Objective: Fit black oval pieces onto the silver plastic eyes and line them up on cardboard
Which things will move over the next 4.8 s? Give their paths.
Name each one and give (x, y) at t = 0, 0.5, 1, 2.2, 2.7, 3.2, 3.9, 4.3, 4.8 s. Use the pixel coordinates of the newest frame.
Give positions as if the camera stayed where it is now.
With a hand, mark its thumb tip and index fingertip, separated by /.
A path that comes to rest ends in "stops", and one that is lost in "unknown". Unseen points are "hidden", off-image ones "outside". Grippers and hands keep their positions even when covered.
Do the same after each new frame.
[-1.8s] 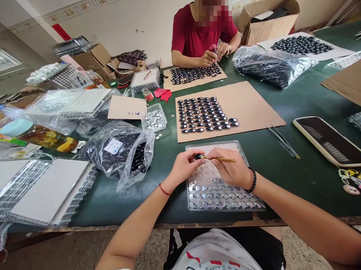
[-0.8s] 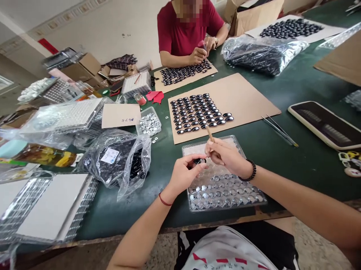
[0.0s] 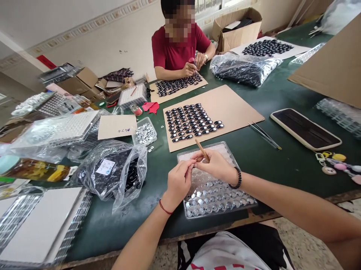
wooden picker stick: (202, 149) (227, 113) (217, 113) (210, 166) (210, 162) (219, 149) (220, 150) (227, 164) (221, 162)
black oval piece: (202, 140) (212, 119) (217, 119) stops
black oval piece: hidden (160, 161) (168, 159) (190, 169) hidden hidden (190, 174) (188, 170) (187, 170)
silver plastic eye: hidden hidden hidden hidden (208, 182) (208, 166) (202, 169) (198, 166) (205, 163)
left hand: (193, 166)/(198, 162) (163, 156)/(159, 152) (170, 154)/(173, 154) (199, 170)/(200, 171) (208, 192)/(210, 192) (208, 184)/(210, 182) (201, 171)/(202, 173) (198, 167)/(199, 172) (196, 166)/(197, 171)
right hand: (194, 164)/(192, 159) (215, 120)/(214, 118) (217, 117)/(216, 118) (203, 172)/(209, 178) (202, 165)/(208, 171) (216, 141)/(216, 152) (211, 150)/(216, 157) (215, 165)/(215, 169) (209, 162)/(211, 167)

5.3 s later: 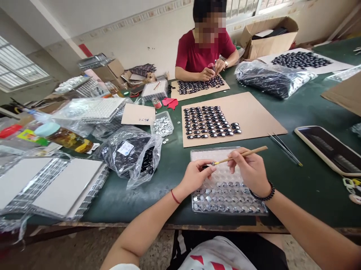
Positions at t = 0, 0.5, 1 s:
wooden picker stick: (241, 155) (255, 147) (237, 159)
black oval piece: (205, 167) (184, 149) (205, 163)
silver plastic eye: (214, 164) (225, 155) (211, 162)
left hand: (218, 169)/(218, 166) (185, 144)/(188, 142) (214, 167)/(213, 163)
right hand: (234, 152)/(231, 158) (250, 143)/(244, 149) (230, 158)/(229, 162)

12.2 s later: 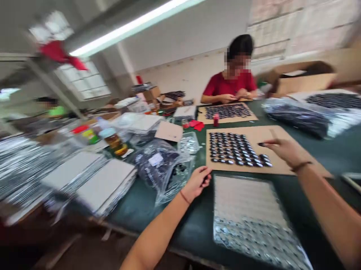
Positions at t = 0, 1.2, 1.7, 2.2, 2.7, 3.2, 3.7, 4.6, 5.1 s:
wooden picker stick: (275, 137) hidden (259, 172) (254, 196) (255, 187) (252, 198) (255, 194) (257, 187) (265, 182)
black oval piece: (262, 144) (265, 153) stops
black oval piece: (205, 178) (213, 189) (212, 183) (216, 182) (219, 183) (225, 191) (220, 187) (218, 187) (198, 169)
silver plastic eye: hidden hidden hidden hidden (243, 191) (238, 189) (232, 188) (226, 184) (234, 184)
left hand: (214, 170)/(212, 172) (221, 181)/(222, 182) (221, 177)/(220, 178) (223, 175)/(221, 177) (231, 185)/(227, 188) (234, 193)/(238, 195) (230, 189)/(231, 191) (232, 189)/(233, 184) (203, 160)/(207, 160)

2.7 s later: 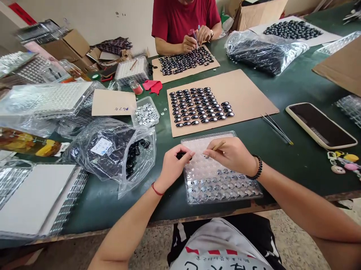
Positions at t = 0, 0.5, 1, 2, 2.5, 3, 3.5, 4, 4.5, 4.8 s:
wooden picker stick: (215, 148) (214, 160) (216, 156) (218, 147) (225, 140) (217, 151) (215, 156) (214, 147) (203, 144) (212, 129)
black oval piece: (181, 155) (189, 161) (183, 159) (180, 160) (152, 149) (186, 156) (188, 156) (188, 158) (188, 159) (200, 143)
silver plastic eye: (205, 156) (200, 157) (194, 158) (189, 153) (196, 151) (192, 155) (194, 155) (195, 159) hidden hidden
left hand: (193, 153)/(191, 156) (198, 159)/(202, 159) (193, 157)/(195, 158) (194, 158)/(196, 150) (157, 136)/(163, 133) (197, 158)/(195, 154) (198, 160)/(198, 152) (198, 161)/(199, 157) (199, 159)/(199, 153) (192, 154)/(191, 146)
right hand: (205, 152)/(209, 156) (201, 161)/(205, 163) (206, 157)/(203, 160) (209, 148)/(210, 155) (216, 138)/(211, 145) (208, 150)/(205, 155) (203, 157)/(201, 160) (206, 148)/(206, 157) (198, 157)/(196, 152) (202, 141)/(200, 137)

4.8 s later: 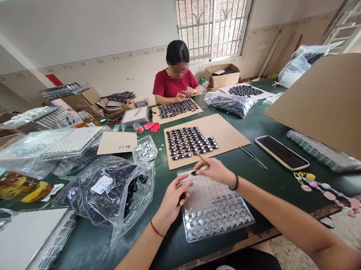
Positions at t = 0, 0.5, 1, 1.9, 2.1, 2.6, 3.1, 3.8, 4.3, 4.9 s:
wooden picker stick: (203, 160) (209, 128) (217, 123) (208, 183) (209, 179) (211, 170) (212, 170) (209, 189) (210, 178) (215, 172)
black oval piece: (195, 173) (208, 136) stops
black oval piece: (182, 198) (171, 179) (160, 175) (173, 172) (174, 173) (167, 174) (185, 191) (181, 186) (180, 188) (182, 188)
silver plastic eye: hidden hidden hidden (214, 201) (210, 195) (202, 184) (200, 180) (192, 185) stops
left hand: (189, 183)/(188, 176) (181, 179)/(181, 175) (167, 171)/(168, 172) (177, 174)/(174, 168) (177, 173)/(176, 168) (173, 170)/(172, 173) (189, 180)/(190, 184) (190, 182)/(188, 191) (191, 185)/(190, 189) (194, 188)/(194, 184)
right hand: (196, 170)/(195, 168) (209, 134)/(209, 135) (212, 128)/(211, 129) (204, 192)/(215, 193) (202, 186)/(212, 190) (202, 171)/(205, 179) (202, 170)/(204, 176) (199, 193)/(198, 192) (199, 181)/(199, 184) (205, 174)/(204, 179)

